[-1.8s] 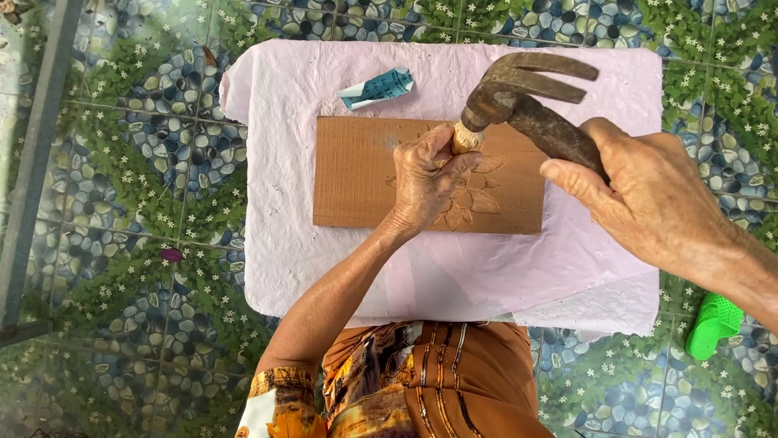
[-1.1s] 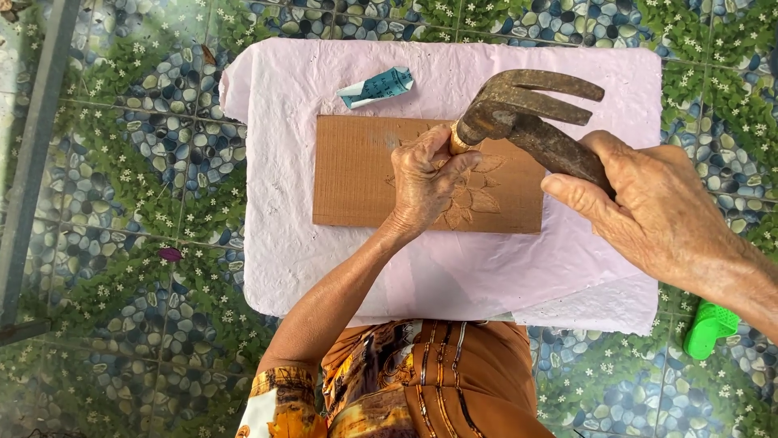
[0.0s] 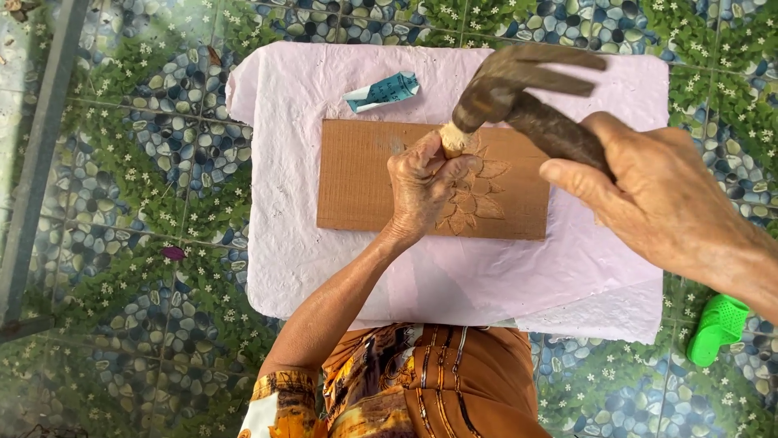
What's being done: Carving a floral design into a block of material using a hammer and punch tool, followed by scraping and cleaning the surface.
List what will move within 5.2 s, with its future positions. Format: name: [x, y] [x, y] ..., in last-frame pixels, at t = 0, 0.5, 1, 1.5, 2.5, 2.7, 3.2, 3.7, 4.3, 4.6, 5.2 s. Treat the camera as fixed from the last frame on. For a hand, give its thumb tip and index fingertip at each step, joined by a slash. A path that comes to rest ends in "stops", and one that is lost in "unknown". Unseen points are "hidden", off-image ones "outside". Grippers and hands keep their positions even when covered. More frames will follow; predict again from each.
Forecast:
claw hammer with dark wooden handle: [550, 127] [569, 138] [565, 142] [568, 141] [567, 141] [570, 139] [545, 149] [578, 136] [630, 178] [605, 229] [581, 239]
wooden-handled carving chisel: [452, 146] [449, 140] [451, 139] [457, 140] [466, 145] [468, 145] [467, 152] [466, 140] [447, 142] [327, 175] [320, 202]
left hand: [472, 162]/[464, 151] [466, 155]/[465, 123] [465, 157]/[466, 120] [465, 158]/[472, 130] [476, 162]/[486, 139] [475, 163]/[486, 141] [473, 168]/[487, 144] [471, 165]/[485, 140] [464, 165]/[472, 142] [346, 168]/[341, 139] [353, 219]/[332, 192]
right hand: [558, 174]/[581, 179] [570, 182]/[597, 181] [567, 185]/[593, 187] [568, 184]/[591, 187] [569, 183]/[586, 180] [571, 183]/[588, 173] [551, 192]/[569, 191] [581, 182]/[592, 186] [605, 219]/[599, 215] [580, 239]/[579, 233] [557, 238]/[560, 228]

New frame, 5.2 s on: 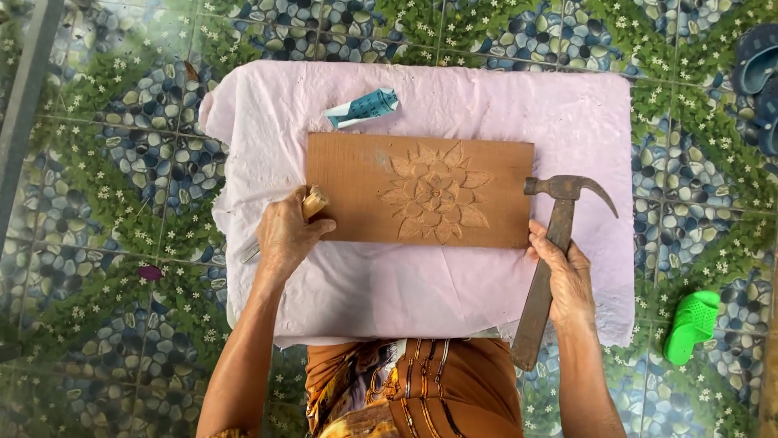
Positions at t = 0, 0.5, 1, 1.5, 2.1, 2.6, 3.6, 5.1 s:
claw hammer with dark wooden handle: [558, 237] [569, 243] [527, 256] [528, 258] [529, 258] [534, 248] [547, 183] [580, 124]
wooden-handled carving chisel: [301, 213] [339, 186] [461, 139] [462, 150] [462, 151] [460, 150] [450, 158] [468, 150]
left hand: [335, 228]/[313, 202] [374, 187]/[353, 167] [490, 152]/[488, 139] [486, 160]/[482, 149] [465, 156]/[493, 149] [485, 163]/[481, 151] [462, 180]/[461, 170] [474, 173]/[462, 167]
right hand: [535, 238]/[537, 228] [550, 248]/[545, 251] [519, 252]/[512, 246] [518, 255]/[512, 250] [519, 255]/[514, 250] [521, 249]/[519, 243] [538, 219]/[544, 181] [573, 163]/[587, 148]

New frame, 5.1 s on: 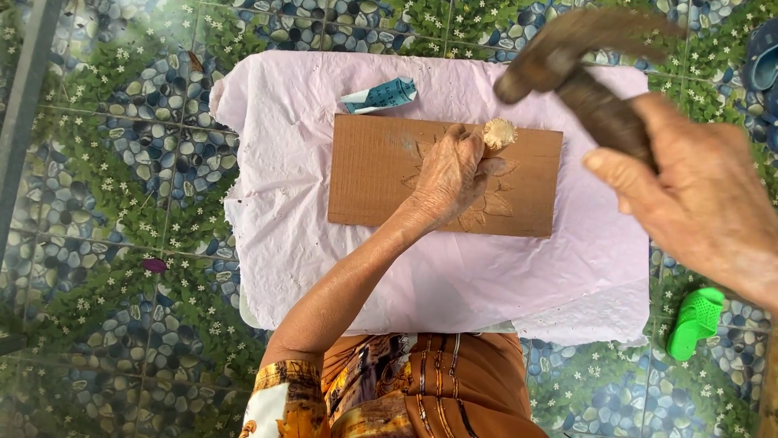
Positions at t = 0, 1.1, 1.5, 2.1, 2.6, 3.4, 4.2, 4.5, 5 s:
claw hammer with dark wooden handle: [608, 119] [670, 142] [666, 166] [662, 180] [668, 196] [656, 210] [656, 226] [633, 247] [547, 268]
wooden-handled carving chisel: [486, 146] [510, 135] [520, 147] [521, 152] [525, 157] [532, 162] [536, 161] [532, 159] [519, 151]
left hand: [492, 169]/[480, 162] [505, 160]/[505, 120] [508, 173]/[515, 140] [506, 176]/[520, 138] [508, 180]/[522, 145] [513, 182]/[520, 162] [515, 181]/[525, 157] [517, 181]/[526, 153] [517, 164]/[524, 142]
right hand: [600, 158]/[614, 144] [639, 158]/[642, 141] [638, 188]/[635, 165] [635, 202]/[630, 180] [640, 218]/[640, 195] [632, 227]/[637, 210] [627, 240]/[632, 220] [610, 259]/[605, 243] [534, 262]/[528, 257]

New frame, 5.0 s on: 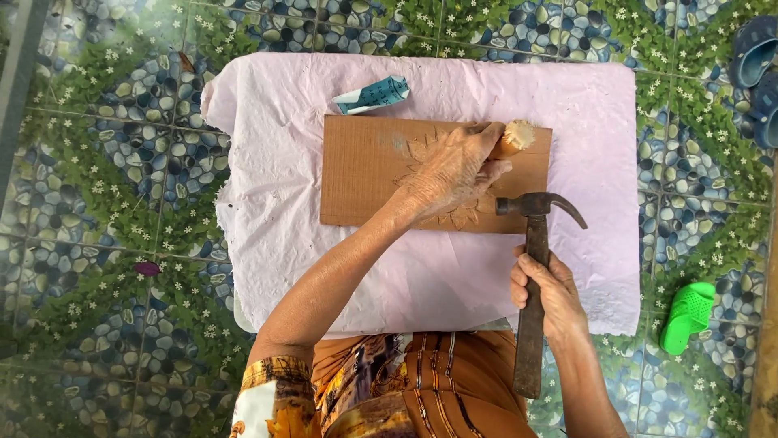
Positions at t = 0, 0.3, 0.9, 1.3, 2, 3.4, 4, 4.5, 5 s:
claw hammer with dark wooden handle: [535, 262] [526, 263] [523, 265] [524, 265] [524, 264] [553, 242] [645, 175] [607, 171] [709, 140]
wooden-handled carving chisel: [502, 147] [493, 148] [480, 131] [478, 131] [478, 133] [485, 139] [496, 146] [497, 148] [502, 152]
left hand: [501, 160]/[507, 138] [516, 155]/[501, 126] [505, 142]/[504, 122] [502, 142]/[501, 128] [502, 142]/[500, 132] [506, 153]/[503, 125] [511, 161]/[512, 142] [510, 163]/[509, 151] [518, 167]/[515, 149]
right hand: [522, 257]/[517, 252] [516, 259]/[508, 253] [515, 261]/[505, 255] [514, 261]/[505, 254] [515, 261]/[505, 254] [537, 243]/[534, 237] [600, 195]/[613, 173] [592, 195]/[601, 191] [662, 161]/[671, 136]

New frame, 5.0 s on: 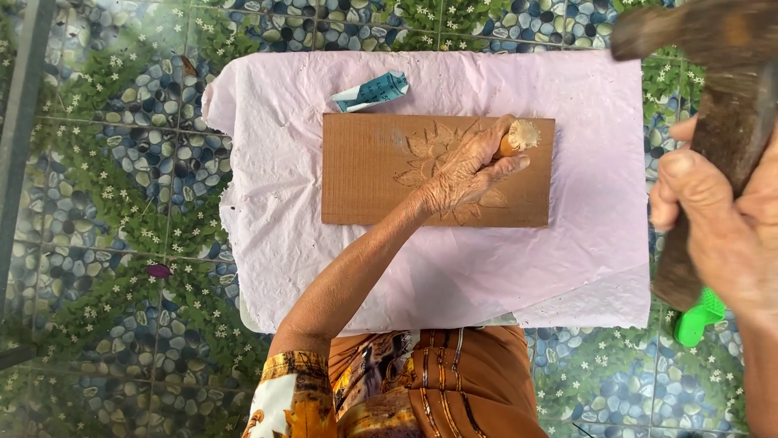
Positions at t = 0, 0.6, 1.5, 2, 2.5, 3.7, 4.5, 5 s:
claw hammer with dark wooden handle: [727, 128] [747, 132] [657, 183] [641, 185] [636, 185] [627, 143] [669, 172] [653, 177]
wooden-handled carving chisel: [507, 145] [508, 141] [497, 130] [484, 124] [483, 125] [491, 143] [488, 126] [470, 125]
left hand: [523, 160]/[520, 141] [525, 159]/[526, 135] [511, 148]/[519, 121] [496, 134]/[500, 122] [496, 136]/[501, 121] [515, 165]/[495, 142] [513, 143]/[493, 125] [490, 139]/[487, 120]
right hand: [675, 151]/[686, 124] [692, 157]/[699, 128] [621, 203]/[635, 188] [607, 205]/[618, 193] [602, 207]/[613, 193] [601, 176]/[613, 165] [627, 198]/[635, 178] [610, 202]/[619, 180]

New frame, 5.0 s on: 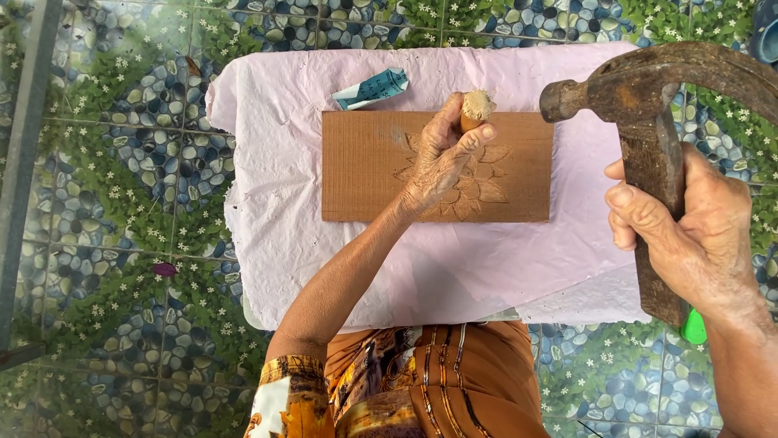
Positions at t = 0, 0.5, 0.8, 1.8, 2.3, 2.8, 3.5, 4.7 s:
claw hammer with dark wooden handle: [654, 170] [640, 172] [600, 165] [612, 231] [503, 276] [491, 267] stops
wooden-handled carving chisel: [470, 120] [471, 126] [482, 136] [489, 134] [463, 147] [496, 165] [497, 161] [480, 156]
left hand: [491, 135]/[487, 116] [491, 140]/[485, 122] [504, 151]/[498, 133] [526, 150]/[510, 148] [482, 153]/[479, 136] [538, 176]/[511, 175] [523, 168]/[520, 153] [501, 164]/[507, 144]
right hand: [611, 196]/[621, 174] [601, 197]/[611, 175] [580, 189]/[603, 189] [584, 246]/[586, 232] [480, 282]/[488, 256] [473, 262]/[478, 234] [494, 149]/[529, 152] [512, 151]/[522, 145]

